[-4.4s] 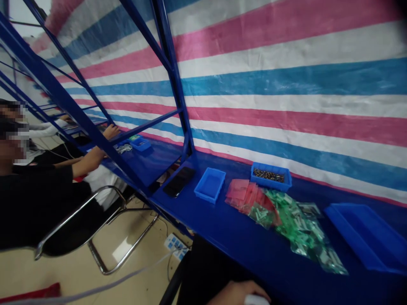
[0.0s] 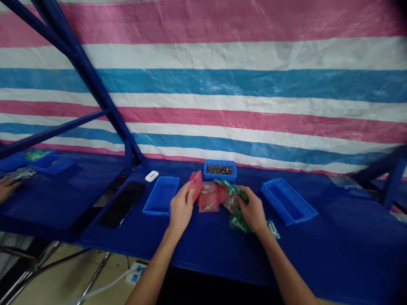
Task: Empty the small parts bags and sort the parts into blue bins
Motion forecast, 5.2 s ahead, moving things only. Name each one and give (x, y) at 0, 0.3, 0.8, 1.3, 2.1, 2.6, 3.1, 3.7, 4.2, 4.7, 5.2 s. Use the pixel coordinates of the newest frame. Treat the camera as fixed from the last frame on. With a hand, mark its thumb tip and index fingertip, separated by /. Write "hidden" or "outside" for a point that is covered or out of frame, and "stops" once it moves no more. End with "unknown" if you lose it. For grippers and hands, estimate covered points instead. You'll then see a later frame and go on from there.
bunch of red parts bags: (202, 191) (202, 198) (210, 196) (207, 196) (211, 206) (208, 210) (210, 211) (208, 213) (212, 217) (207, 231) (208, 231)
bunch of green parts bags: (240, 208) (245, 209) (247, 214) (250, 216) (254, 225) (254, 225) (245, 214) (241, 205) (224, 196) (210, 204) (213, 206)
left hand: (193, 191)/(194, 183) (191, 190)/(192, 190) (220, 209)/(211, 186) (204, 195)/(204, 180) (208, 205)/(203, 185) (197, 201)/(190, 183) (200, 212)/(204, 202) (208, 229)/(202, 203) (204, 219)/(213, 209) (195, 238)/(210, 208) (210, 232)/(215, 205)
right hand: (237, 195)/(236, 190) (246, 191)/(250, 179) (234, 200)/(237, 187) (238, 203)/(229, 191) (239, 187)/(237, 179) (204, 215)/(199, 197) (237, 225)/(242, 198) (237, 204)/(236, 201) (232, 180)/(234, 178) (224, 195)/(218, 185) (223, 202)/(226, 188)

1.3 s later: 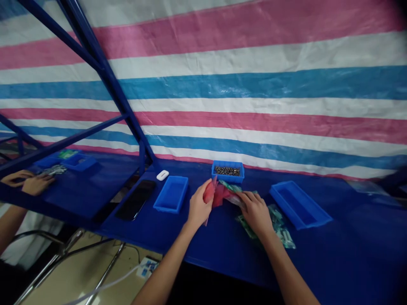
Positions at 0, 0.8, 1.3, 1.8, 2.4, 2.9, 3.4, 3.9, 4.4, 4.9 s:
bunch of red parts bags: (214, 195) (218, 205) (215, 209) (217, 210) (215, 212) (219, 216) (214, 228) (215, 229) (228, 214) (223, 206)
bunch of green parts bags: (258, 217) (259, 223) (259, 223) (252, 213) (248, 205) (230, 193) (217, 202) (220, 204) (218, 193) (214, 193)
left hand: (212, 194)/(212, 179) (215, 204)/(210, 184) (204, 199)/(198, 181) (207, 210)/(212, 201) (215, 227)/(209, 202) (211, 218)/(219, 208) (202, 234)/(217, 207) (217, 231)/(222, 204) (207, 214)/(212, 201) (211, 201)/(214, 196)
right hand: (245, 204)/(236, 192) (246, 187)/(244, 178) (211, 214)/(206, 195) (244, 226)/(249, 198) (244, 205)/(244, 202) (239, 180)/(241, 178) (231, 195)/(225, 185) (230, 202)/(233, 189) (261, 202)/(265, 185) (228, 215)/(231, 186)

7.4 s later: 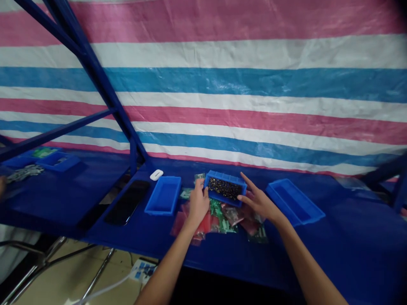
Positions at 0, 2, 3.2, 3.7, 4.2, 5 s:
small blue bin: (225, 188) (231, 177) (225, 167) stops
pile of small metal parts: (225, 189) (222, 195) (226, 201) (228, 200) (223, 196) (220, 198)
left hand: (207, 188)/(207, 182) (206, 175)/(211, 176) (228, 205)/(229, 198) (226, 188)/(223, 196) (212, 171)/(208, 181) (206, 202)/(204, 202)
right hand: (240, 195)/(242, 172) (244, 191)/(249, 174) (225, 206)/(224, 191) (228, 205)/(227, 196) (233, 199)/(232, 199) (233, 201)/(231, 198)

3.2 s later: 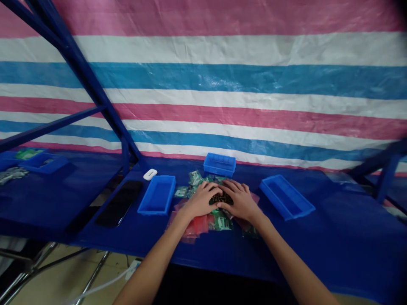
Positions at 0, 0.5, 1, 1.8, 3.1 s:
left hand: (223, 203)/(224, 196) (220, 186)/(218, 194) (207, 169)/(203, 179) (200, 201)/(199, 201) (208, 223)/(202, 196)
right hand: (220, 204)/(219, 189) (223, 203)/(222, 194) (228, 197)/(227, 197) (228, 199)/(225, 196) (227, 205)/(223, 195)

